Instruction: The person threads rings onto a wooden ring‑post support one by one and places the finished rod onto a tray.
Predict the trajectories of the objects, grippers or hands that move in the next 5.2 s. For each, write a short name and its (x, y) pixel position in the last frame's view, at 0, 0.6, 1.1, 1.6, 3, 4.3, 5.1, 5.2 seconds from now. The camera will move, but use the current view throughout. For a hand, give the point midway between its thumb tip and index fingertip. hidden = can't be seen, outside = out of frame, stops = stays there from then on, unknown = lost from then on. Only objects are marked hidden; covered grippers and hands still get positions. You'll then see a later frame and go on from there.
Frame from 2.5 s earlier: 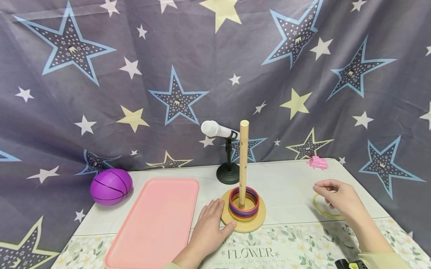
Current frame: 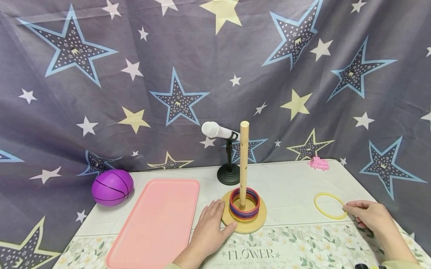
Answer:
yellow plastic ring: (331, 206) (330, 206) (334, 213) (335, 211) (321, 190) (291, 164) (273, 148) (271, 145)
right hand: (338, 207) (337, 209) (338, 209) (339, 208) (325, 185) (296, 156) (279, 139) (278, 137)

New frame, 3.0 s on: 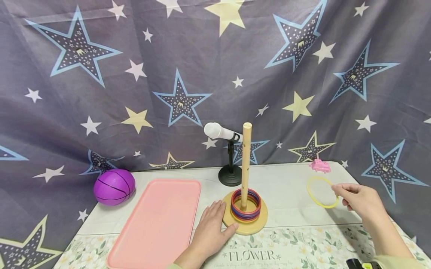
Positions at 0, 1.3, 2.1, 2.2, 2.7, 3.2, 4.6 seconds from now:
yellow plastic ring: (323, 192) (293, 165) (276, 149) (274, 146) (262, 140) (253, 136) (245, 152)
right hand: (327, 187) (298, 158) (282, 140) (280, 138) (270, 131) (260, 129) (252, 146)

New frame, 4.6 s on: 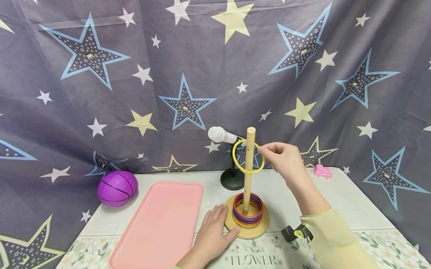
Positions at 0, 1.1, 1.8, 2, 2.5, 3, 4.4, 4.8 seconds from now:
yellow plastic ring: (249, 155) (251, 172) (250, 189) (249, 193) (248, 201) stops
right hand: (255, 150) (255, 165) (253, 180) (253, 184) (252, 191) (252, 193) stops

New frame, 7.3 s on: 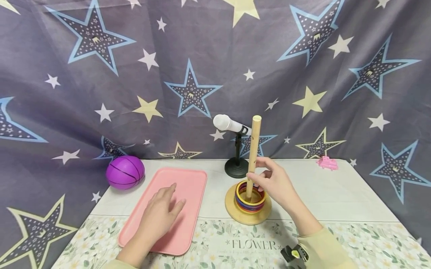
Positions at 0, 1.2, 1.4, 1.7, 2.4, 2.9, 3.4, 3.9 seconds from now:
yellow plastic ring: (251, 193) (250, 192) (248, 192) (243, 191) (218, 185) (200, 183) (186, 184) hidden
wooden ring post with stacked rings: (251, 174) (250, 174) (248, 173) (242, 171) (218, 163) (197, 163) (183, 166) hidden
left hand: (176, 190) (139, 199) (137, 201) (133, 204) (134, 210) (135, 212) (135, 213) unknown
right hand: (245, 166) (242, 169) (240, 169) (233, 167) (208, 157) (188, 155) (174, 158) unknown

